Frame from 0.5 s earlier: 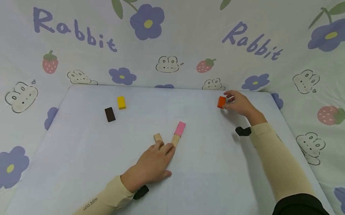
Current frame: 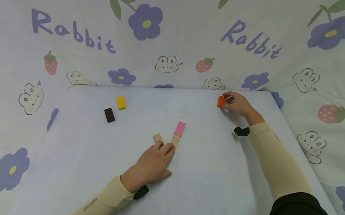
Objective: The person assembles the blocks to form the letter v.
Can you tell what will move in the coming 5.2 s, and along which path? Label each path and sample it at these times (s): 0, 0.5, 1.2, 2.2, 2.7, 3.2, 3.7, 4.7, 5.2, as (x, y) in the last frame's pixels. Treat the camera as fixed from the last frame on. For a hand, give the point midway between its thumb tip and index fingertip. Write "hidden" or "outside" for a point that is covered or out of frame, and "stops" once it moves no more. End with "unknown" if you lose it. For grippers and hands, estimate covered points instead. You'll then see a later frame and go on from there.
orange block: (221, 102) (221, 101) (218, 102) (213, 105) (210, 104) (207, 105) (204, 106) (199, 108) (196, 108)
right hand: (221, 102) (221, 101) (219, 102) (214, 105) (211, 105) (208, 106) (206, 106) (201, 108) (198, 108)

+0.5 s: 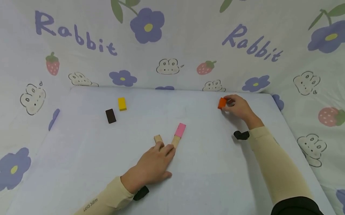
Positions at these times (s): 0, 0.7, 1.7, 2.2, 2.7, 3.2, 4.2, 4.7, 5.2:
orange block: (222, 103) (219, 105) (214, 107) (211, 106) (208, 107) (205, 108) (200, 110) (197, 110) (194, 110)
right hand: (222, 103) (219, 104) (215, 107) (212, 107) (209, 108) (207, 108) (202, 110) (199, 110) (197, 110)

